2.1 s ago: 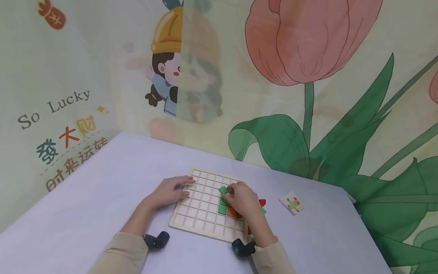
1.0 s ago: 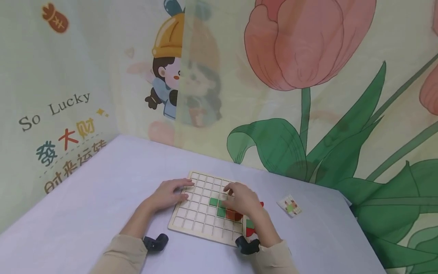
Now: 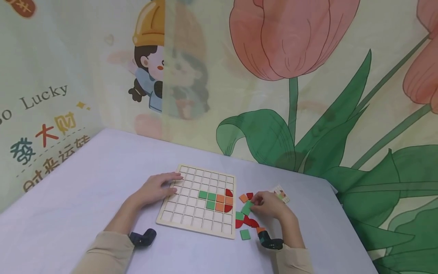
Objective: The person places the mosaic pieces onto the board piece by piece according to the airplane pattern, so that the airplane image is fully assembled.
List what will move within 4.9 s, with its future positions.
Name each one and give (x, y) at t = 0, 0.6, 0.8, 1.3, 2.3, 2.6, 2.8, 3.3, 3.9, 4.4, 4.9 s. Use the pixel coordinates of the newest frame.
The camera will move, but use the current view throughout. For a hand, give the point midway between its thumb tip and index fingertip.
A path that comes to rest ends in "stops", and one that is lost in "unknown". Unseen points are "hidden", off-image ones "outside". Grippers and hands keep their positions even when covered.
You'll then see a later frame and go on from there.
green square tile: (248, 205) (220, 188) (197, 190) (194, 193) stops
green square tile: (246, 210) hidden hidden hidden (245, 205) (219, 197) (203, 200) stops
green square tile: (240, 216) (240, 216) (240, 216) (240, 216) (240, 216) hidden hidden hidden (239, 218) (221, 199) (192, 201)
right hand: (250, 207) (221, 189) (198, 189) (201, 191) (237, 209) (213, 201) (201, 203) (200, 208) (237, 221) (216, 202) (190, 205)

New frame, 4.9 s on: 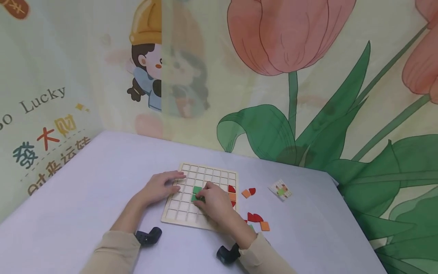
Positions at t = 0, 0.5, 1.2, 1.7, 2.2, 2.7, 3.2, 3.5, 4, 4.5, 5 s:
green square tile: (251, 228) (251, 228) (251, 230) (195, 192) (187, 194) stops
red quarter-circle tile: (252, 191) (252, 191) (252, 191) (252, 191) (252, 191) (252, 191) (252, 191) (252, 191) (255, 189) (252, 185) (202, 181)
right hand: (194, 202) (240, 229) (249, 234) (195, 192) (184, 191) (183, 200) (214, 189) (241, 194) (249, 192) (248, 188) (198, 183)

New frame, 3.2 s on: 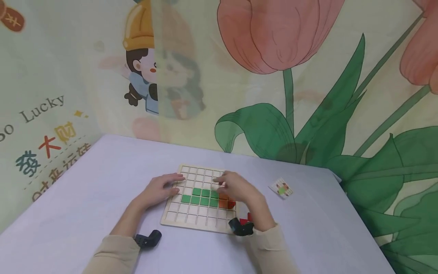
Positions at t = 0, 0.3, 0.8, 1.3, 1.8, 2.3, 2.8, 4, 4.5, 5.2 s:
red quarter-circle tile: (251, 190) (251, 190) (254, 189) (251, 185) (201, 183) (189, 191) stops
right hand: (213, 190) (242, 194) (249, 192) (249, 188) (197, 184) (187, 193) (185, 191) (192, 194) (247, 212) (245, 217)

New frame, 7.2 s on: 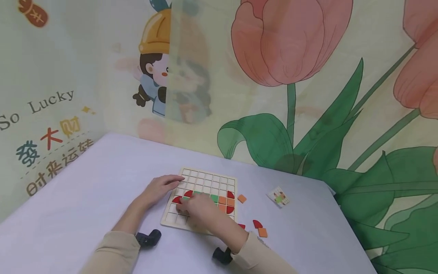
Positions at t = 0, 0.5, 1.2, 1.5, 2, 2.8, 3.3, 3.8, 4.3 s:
orange square tile: (242, 199) (242, 199) (243, 198) (231, 186) (208, 189) stops
red quarter-circle tile: (242, 226) (242, 226) (242, 226) (242, 226) (242, 227) (240, 228) (241, 225) (242, 225) (213, 178)
right hand: (182, 212) (239, 197) (241, 199) (227, 188) (203, 190) (237, 225) (236, 231) (238, 228) (208, 180)

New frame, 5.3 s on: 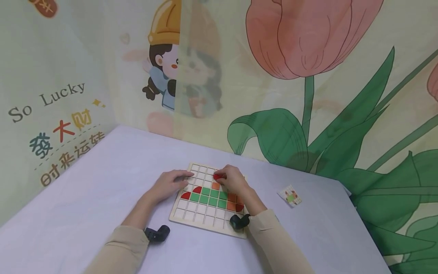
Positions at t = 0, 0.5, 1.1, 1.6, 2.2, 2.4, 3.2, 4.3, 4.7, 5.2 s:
orange square tile: hidden hidden hidden hidden hidden hidden (272, 232) (273, 230) (277, 229) (216, 206)
right hand: (214, 178) (215, 180) (218, 186) (216, 186) (215, 183) (216, 182) (291, 205) (267, 232) (268, 234) (209, 207)

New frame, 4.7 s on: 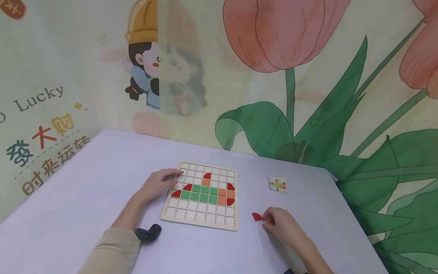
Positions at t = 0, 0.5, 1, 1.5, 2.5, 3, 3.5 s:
orange square tile: (268, 218) (206, 202) (204, 205) stops
red quarter-circle tile: (257, 217) (257, 217) (257, 217) (257, 217) (248, 210) (244, 205) (244, 205)
right hand: (259, 224) (200, 202) (198, 204) (200, 208) (245, 219) (241, 208) (239, 209)

